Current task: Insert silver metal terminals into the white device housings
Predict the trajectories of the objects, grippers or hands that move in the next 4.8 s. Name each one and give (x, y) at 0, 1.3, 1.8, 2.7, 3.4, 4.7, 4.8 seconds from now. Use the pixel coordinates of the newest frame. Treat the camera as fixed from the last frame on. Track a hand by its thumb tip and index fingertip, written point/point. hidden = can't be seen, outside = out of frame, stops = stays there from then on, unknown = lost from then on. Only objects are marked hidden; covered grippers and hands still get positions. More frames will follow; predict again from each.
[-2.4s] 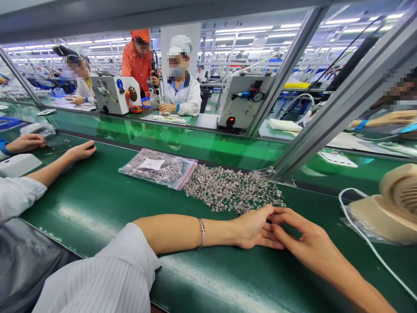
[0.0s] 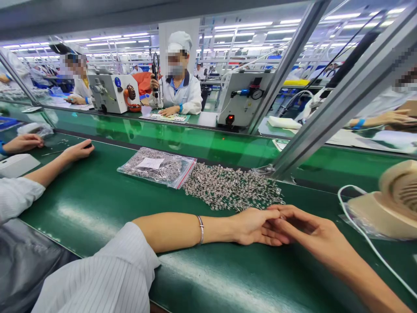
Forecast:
left hand: (281, 214)/(286, 225) (275, 220)/(284, 225) (274, 212)/(287, 226) (275, 214)/(280, 224) (276, 206)/(278, 221) (285, 205)/(288, 223) (291, 209)/(288, 223)
right hand: (272, 219)/(273, 223) (271, 220)/(275, 223) (271, 214)/(269, 213) (272, 213)/(270, 208) (274, 210)/(274, 218) (277, 213)/(281, 217) (276, 212)/(280, 217)

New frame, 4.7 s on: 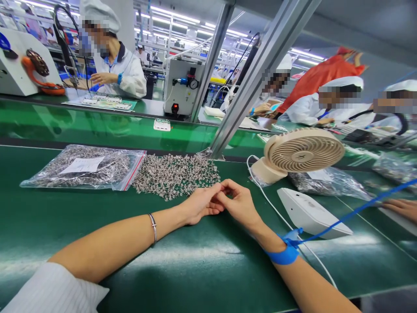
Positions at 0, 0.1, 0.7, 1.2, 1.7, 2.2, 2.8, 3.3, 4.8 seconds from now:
left hand: (220, 183)/(223, 197) (224, 185)/(223, 197) (219, 187)/(223, 196) (217, 187)/(221, 195) (217, 187)/(221, 194) (215, 184)/(217, 197) (216, 185)/(217, 197) (216, 186)/(218, 196) (215, 187)/(215, 198)

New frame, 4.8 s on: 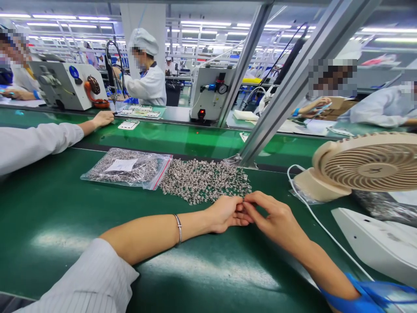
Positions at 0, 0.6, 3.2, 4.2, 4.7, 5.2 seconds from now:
white device housing: (377, 249) (377, 249) hidden (254, 266) (270, 262) (220, 257)
left hand: (245, 196)/(245, 207) (245, 197)/(243, 208) (247, 198)/(247, 212) (218, 217)/(214, 214) (231, 265)/(239, 247) outside/(252, 300)

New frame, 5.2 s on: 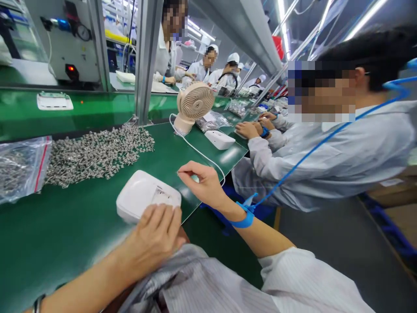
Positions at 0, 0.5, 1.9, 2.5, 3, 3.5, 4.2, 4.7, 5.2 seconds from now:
white device housing: (147, 199) (143, 211) (151, 205) (152, 210) (26, 294) hidden hidden hidden hidden
white device housing: (220, 139) (220, 139) (220, 139) (220, 139) (208, 147) (192, 158) (116, 215) (124, 214) (125, 215)
silver metal terminal: hidden hidden hidden hidden hidden hidden hidden (139, 171) (140, 204)
left hand: (182, 227)/(176, 207) (178, 233)/(181, 212) (178, 226)/(181, 208) (177, 231)/(179, 210) (98, 260)/(111, 218) (65, 270)/(45, 235) (125, 247)/(102, 250) (167, 205)/(140, 192) (136, 209)/(139, 218)
right hand: (182, 171)/(180, 176) (175, 193)/(172, 201) (185, 204)/(176, 201) (179, 194)/(180, 195) unknown

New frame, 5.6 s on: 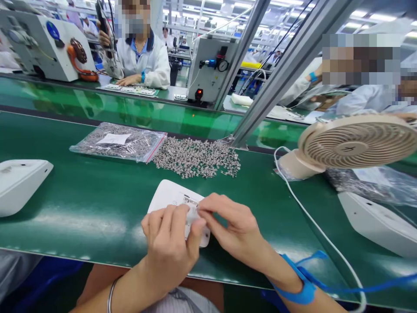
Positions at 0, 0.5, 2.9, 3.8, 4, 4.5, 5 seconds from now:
white device housing: (178, 211) (178, 209) (104, 180) stops
white device housing: (379, 225) (379, 225) (403, 226) (174, 221) (195, 223) (205, 206) (200, 201)
left hand: (198, 219)/(190, 214) (214, 240)/(198, 218) unknown
right hand: (202, 210)/(198, 217) (203, 203)/(199, 210) (392, 224)/outside (235, 170)/(237, 171) (241, 167)/(241, 167) (245, 165)/(248, 166) (243, 164)/(244, 162)

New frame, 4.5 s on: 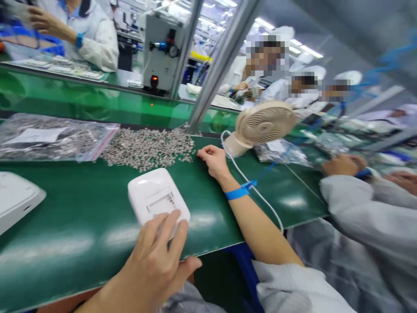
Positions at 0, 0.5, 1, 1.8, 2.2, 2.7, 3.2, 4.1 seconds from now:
white device housing: (158, 200) (153, 197) (148, 195) (150, 197) (153, 198) (154, 199) (154, 199) (142, 204)
silver metal terminal: hidden hidden (180, 161) (169, 187) (170, 187) (170, 188) (169, 189) hidden
right hand: (198, 152)/(200, 153) (196, 151)/(197, 150) (182, 161)/(184, 165) (175, 185)/(172, 194) (175, 185)/(171, 192) (180, 188)/(167, 191) (180, 191)/(168, 194) (170, 180)/(171, 178)

